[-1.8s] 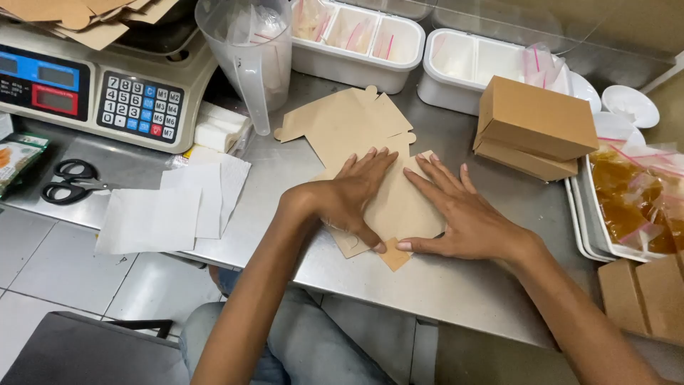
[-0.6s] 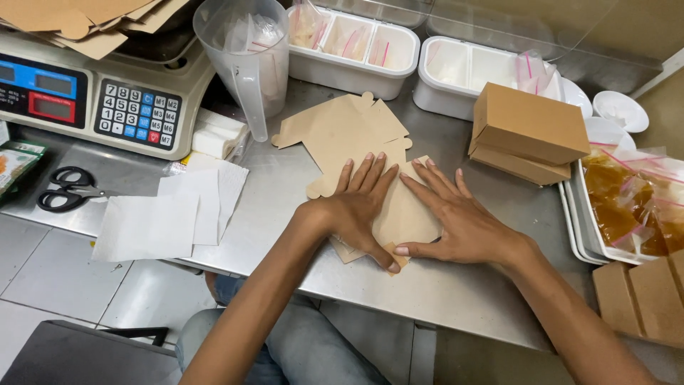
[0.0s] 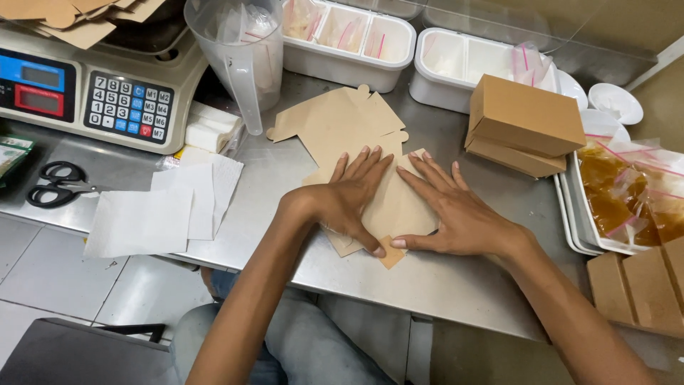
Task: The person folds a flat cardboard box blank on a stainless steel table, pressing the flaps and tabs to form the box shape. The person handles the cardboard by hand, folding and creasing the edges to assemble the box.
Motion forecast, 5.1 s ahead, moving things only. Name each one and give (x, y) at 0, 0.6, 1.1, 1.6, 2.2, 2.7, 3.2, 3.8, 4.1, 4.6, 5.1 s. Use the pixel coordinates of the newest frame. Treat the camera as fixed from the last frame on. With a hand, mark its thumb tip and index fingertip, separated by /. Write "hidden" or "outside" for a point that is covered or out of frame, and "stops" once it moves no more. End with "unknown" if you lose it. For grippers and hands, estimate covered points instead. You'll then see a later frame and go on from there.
flat brown cardboard box blank: (358, 164) (360, 166) (360, 164) (358, 165) (347, 168) (340, 164) (339, 161) (343, 163) (344, 170) stops
left hand: (387, 267)/(390, 158) (371, 252)/(388, 156) (377, 261)/(405, 216) (368, 259)/(372, 248) (366, 255)/(372, 242) (365, 236)/(377, 193) (370, 232)/(359, 211) (367, 233)/(367, 209) (401, 250)/(401, 232) (407, 262)/(400, 230) (403, 257)/(392, 228)
right hand: (395, 251)/(397, 173) (448, 194)/(436, 171) (450, 194)/(432, 180) (461, 188)/(432, 189) (438, 198)/(442, 187) (426, 183)/(435, 180) (421, 178)/(415, 179) (421, 201)/(419, 187) (399, 228)/(397, 210) (394, 222)/(398, 213) (393, 213)/(391, 202)

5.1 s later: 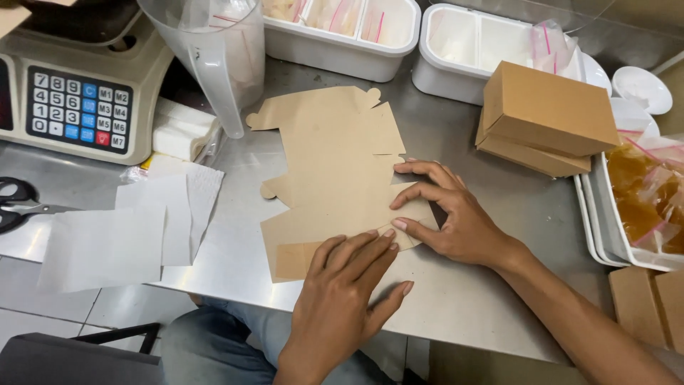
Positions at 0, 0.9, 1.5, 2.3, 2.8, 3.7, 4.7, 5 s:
flat brown cardboard box blank: (338, 178) (353, 181) stops
left hand: (410, 282)/(396, 248) (414, 283)/(409, 250) (415, 291)/(411, 260) (412, 286)/(409, 256) stops
right hand: (396, 225)/(393, 212) (409, 251)/(394, 216) (405, 228)/(402, 208) (412, 246)/(395, 203) (413, 250)/(395, 205) (407, 237)/(393, 204) stops

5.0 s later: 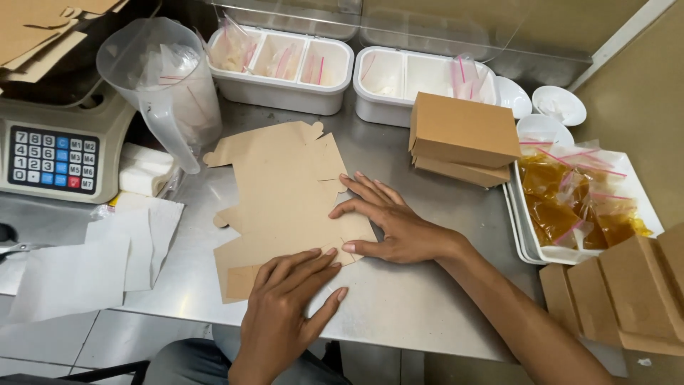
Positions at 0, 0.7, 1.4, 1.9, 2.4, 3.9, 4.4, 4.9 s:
flat brown cardboard box blank: (286, 206) (286, 212) (279, 220) (274, 217) (268, 216) (287, 214) stops
left hand: (344, 290)/(339, 266) (342, 295)/(339, 270) (274, 313)/(219, 293) (278, 313)/(214, 283) (282, 312)/(241, 284) (274, 274)/(268, 250) (278, 293)/(273, 252) (283, 306)/(281, 268)
right hand: (346, 248)/(332, 222) (349, 263)/(330, 225) (346, 261)/(314, 232) (342, 261)/(306, 245) (339, 262)/(300, 242) (354, 254)/(298, 267) stops

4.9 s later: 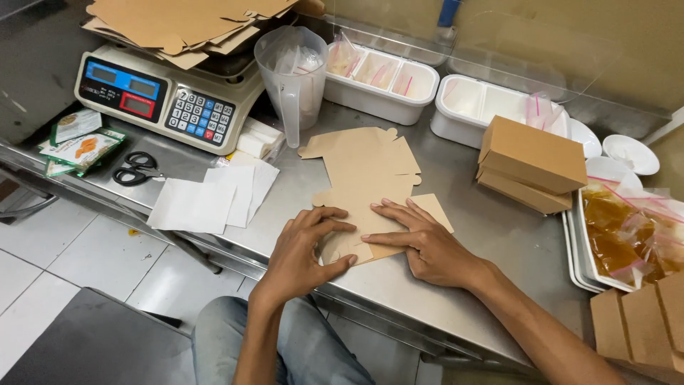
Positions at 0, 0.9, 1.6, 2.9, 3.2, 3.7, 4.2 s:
left hand: (351, 264)/(356, 232) (350, 253)/(353, 241) (353, 264)/(353, 239) (355, 258)/(356, 235) (356, 263)/(356, 236) (355, 267)/(356, 236) (348, 239)/(353, 232)

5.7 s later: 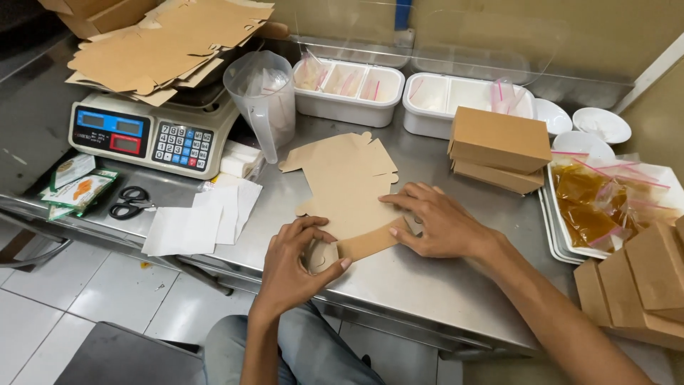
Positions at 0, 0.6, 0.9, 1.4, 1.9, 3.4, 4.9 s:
left hand: (350, 267)/(334, 246) (322, 274)/(337, 262) (322, 273)/(337, 268) (332, 267)/(336, 234) (332, 272)/(334, 233) (341, 289)/(339, 235) (342, 290)/(334, 270)
right hand: (395, 230)/(384, 203) (426, 230)/(396, 219) (418, 232)/(387, 223) (410, 254)/(390, 229) (411, 255)/(390, 227) (413, 260)/(388, 227) (417, 265)/(413, 249)

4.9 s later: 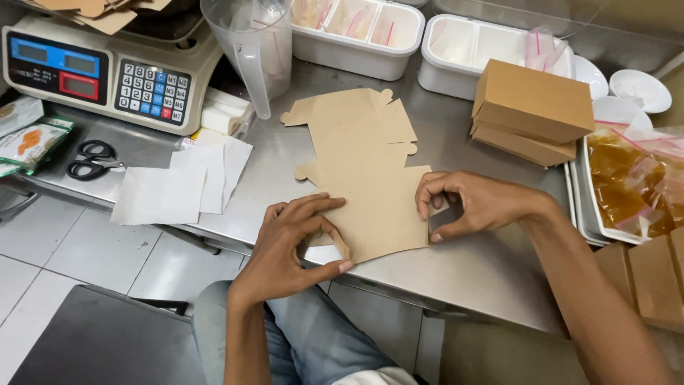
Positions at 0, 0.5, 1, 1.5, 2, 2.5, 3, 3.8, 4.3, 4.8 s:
flat brown cardboard box blank: (359, 173) (363, 169) (362, 169) (364, 170) (378, 171) (382, 170) (386, 172) (378, 171) (372, 167) (374, 167)
left hand: (349, 270)/(339, 246) (344, 248)/(335, 219) (341, 225)/(330, 204) (347, 241)/(342, 225) (355, 260)/(351, 254) (353, 232)/(357, 225) (354, 227)/(359, 229) (406, 211)/(390, 213) (422, 195)/(422, 191) (425, 199)/(421, 196)
right hand: (429, 242)/(425, 224) (425, 229)/(426, 218) (420, 212)/(415, 206) (420, 204)/(410, 204) (447, 181)/(446, 172) (459, 179)/(463, 169) (453, 173)/(449, 169) (437, 188)/(435, 192) (439, 180)/(437, 188) (439, 174)/(440, 188)

